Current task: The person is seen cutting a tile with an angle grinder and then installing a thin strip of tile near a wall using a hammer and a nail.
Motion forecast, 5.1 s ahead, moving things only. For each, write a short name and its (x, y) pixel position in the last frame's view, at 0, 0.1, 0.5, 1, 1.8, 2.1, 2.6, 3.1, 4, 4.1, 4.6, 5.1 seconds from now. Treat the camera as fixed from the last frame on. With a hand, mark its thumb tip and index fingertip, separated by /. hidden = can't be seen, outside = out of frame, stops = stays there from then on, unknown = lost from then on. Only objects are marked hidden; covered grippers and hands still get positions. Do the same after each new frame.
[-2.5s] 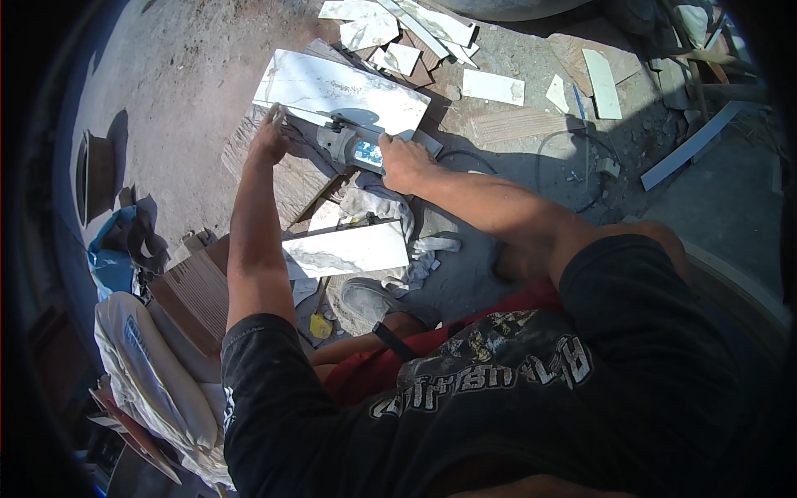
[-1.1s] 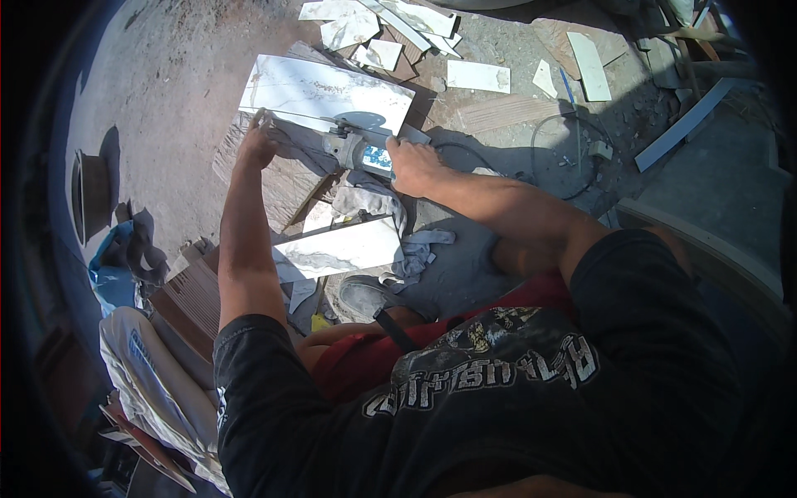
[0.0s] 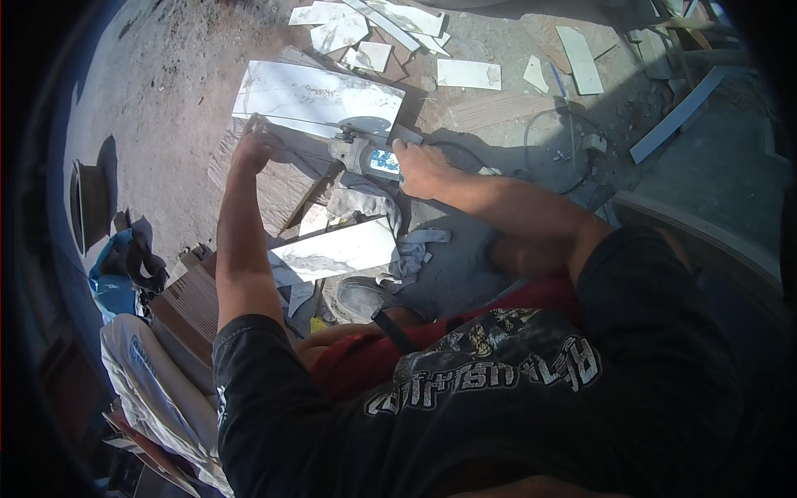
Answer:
angle grinder: (371, 158) (369, 159) (374, 161) (381, 161) (386, 161) (389, 162) (392, 162) (392, 165) (389, 164) (387, 164) (387, 164) (412, 161)
right hand: (407, 181)/(404, 149) (407, 181)/(403, 150) (413, 182)/(408, 151) (420, 183)/(415, 154) (429, 180)/(419, 151) (432, 181)/(421, 152) (436, 180)/(427, 155) (434, 182)/(425, 158) (433, 183)/(425, 158) (430, 184)/(423, 158) (428, 186)/(423, 158) (450, 188)/(447, 155)

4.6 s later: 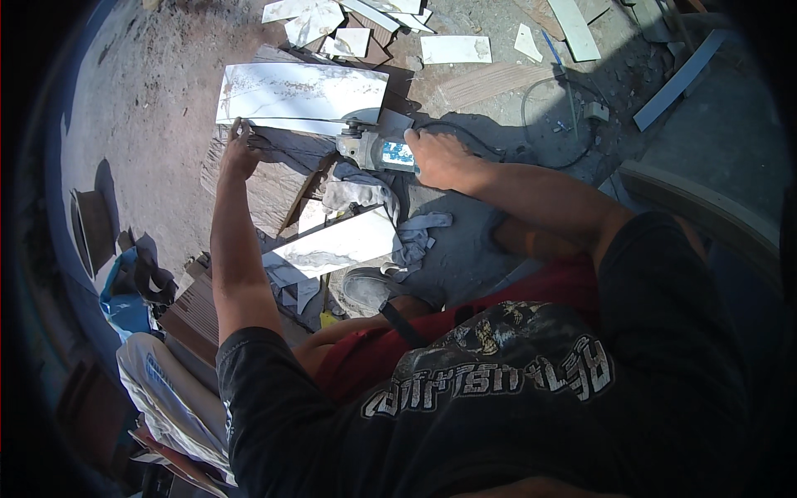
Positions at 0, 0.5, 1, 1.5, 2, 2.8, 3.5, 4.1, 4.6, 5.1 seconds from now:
angle grinder: (380, 151) (405, 145) (480, 67) (438, 57) (437, 64) (493, 41) (504, 42) (496, 39) stops
thin tapered white tile strip: (301, 124) (301, 124) (301, 124) (301, 124) (301, 124) (301, 124) (301, 124) (294, 137) (194, 157) (177, 161)
left hand: (258, 152)/(244, 119) (258, 152)/(246, 121) (267, 140)/(248, 125) (432, 78)/(433, 69) (446, 79)/(444, 77) (395, 159)/(386, 158) (376, 149)/(378, 151) (348, 146)/(360, 141) (204, 175)/(222, 162) (182, 178)/(203, 163)
right hand: (425, 170)/(417, 141) (448, 170)/(441, 136) (502, 118)/(506, 68) (458, 120)/(463, 86) (445, 113)/(458, 82) (475, 61)/(510, 52) (490, 64)/(523, 47) (507, 106)/(512, 69) (523, 158)/(510, 138) (533, 165)/(523, 152)

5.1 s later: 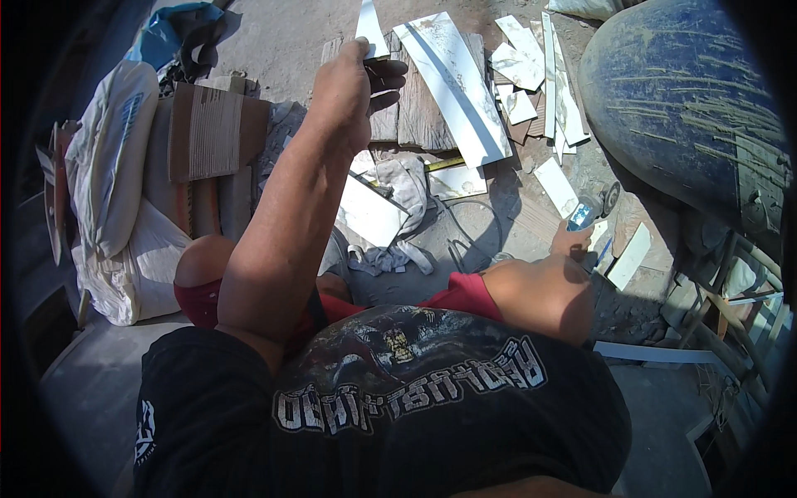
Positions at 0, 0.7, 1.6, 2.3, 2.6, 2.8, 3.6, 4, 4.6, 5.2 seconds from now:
thin tapered white tile strip: (370, 27) outside hidden hidden hidden hidden outside outside outside outside
left hand: (363, 44)/(380, 54) (352, 68)/(371, 76) unknown
right hand: (513, 300)/(514, 285) (533, 293)/(540, 286) (550, 343)/(579, 302) unknown

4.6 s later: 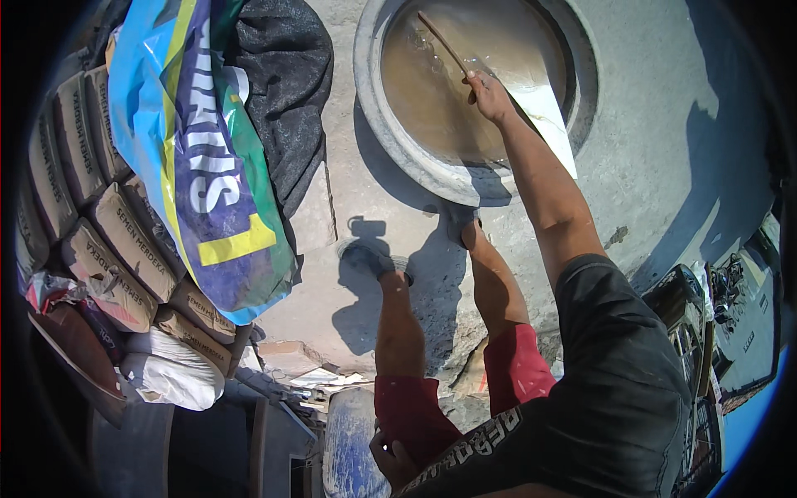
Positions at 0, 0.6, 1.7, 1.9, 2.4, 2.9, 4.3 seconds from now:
thin tapered white tile strip: (448, 47) (450, 55) (489, 66) (475, 101) (556, 118) (301, 347) (195, 384)
left hand: (395, 444)/(385, 434) (388, 448)/(377, 437) (402, 429)/(390, 422) (408, 433)/(391, 425) (461, 427)/(463, 411) (460, 391)/(469, 378) (318, 467)/(317, 459)
right hand: (467, 71)/(466, 84) (464, 79)/(476, 78) (504, 86)/(500, 91) (496, 108)/(494, 122) (600, 145)/(611, 153) (324, 354)/(345, 354) (193, 388)/(193, 388)

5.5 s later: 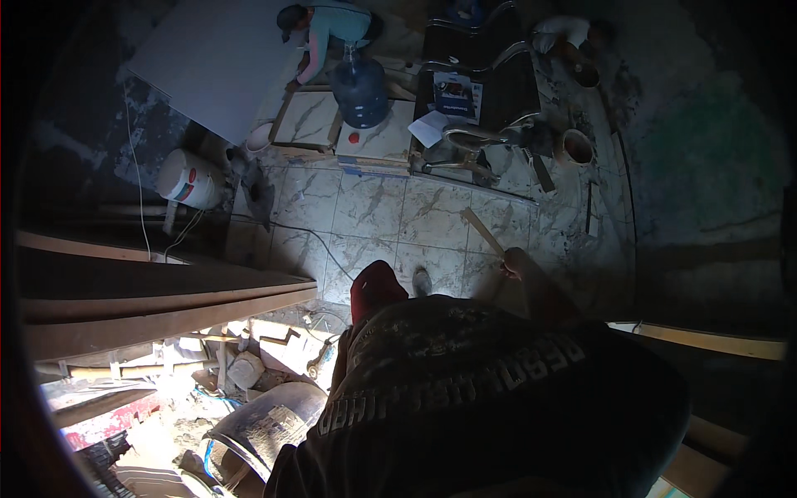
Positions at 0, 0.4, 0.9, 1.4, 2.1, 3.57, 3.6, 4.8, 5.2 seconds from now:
thin tapered white tile strip: (487, 235) (497, 255) (507, 277) (585, 256) (593, 184) (570, 32) (571, 31) outside outside
left hand: (357, 305)/(360, 304) (328, 271)/(330, 273) (333, 166)/(330, 171) (440, 177)/(434, 182) (496, 122)/(490, 128) (534, 61)/(521, 63) (533, 58)/(520, 61) outside outside
right hand: (504, 257)/(499, 264) (500, 295)/(496, 296) (498, 295)/(491, 298) (586, 272)/(582, 275) (606, 203)/(602, 207) (586, 43)/(585, 47) (586, 42)/(585, 47) outside outside

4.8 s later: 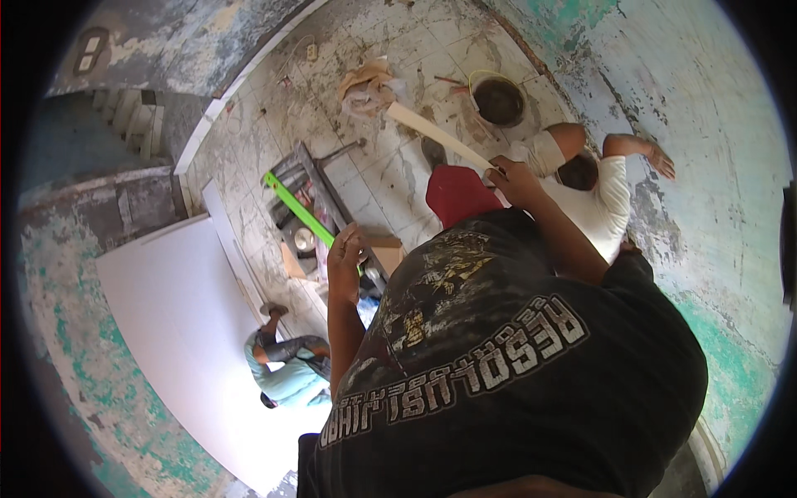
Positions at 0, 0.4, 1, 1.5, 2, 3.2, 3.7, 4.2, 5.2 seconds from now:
thin tapered white tile strip: (442, 137) (408, 64) outside outside outside (522, 63) stops
left hand: (355, 236)/(356, 226) (379, 63)/(376, 50) outside outside outside (492, 32)/(496, 31) stops
right hand: (487, 174)/(490, 164) (446, 68)/(447, 64) outside outside (467, 8)/(471, 14) (539, 87)/(542, 90) (541, 86)/(544, 91) (537, 80)/(545, 87) (540, 90)/(544, 93)

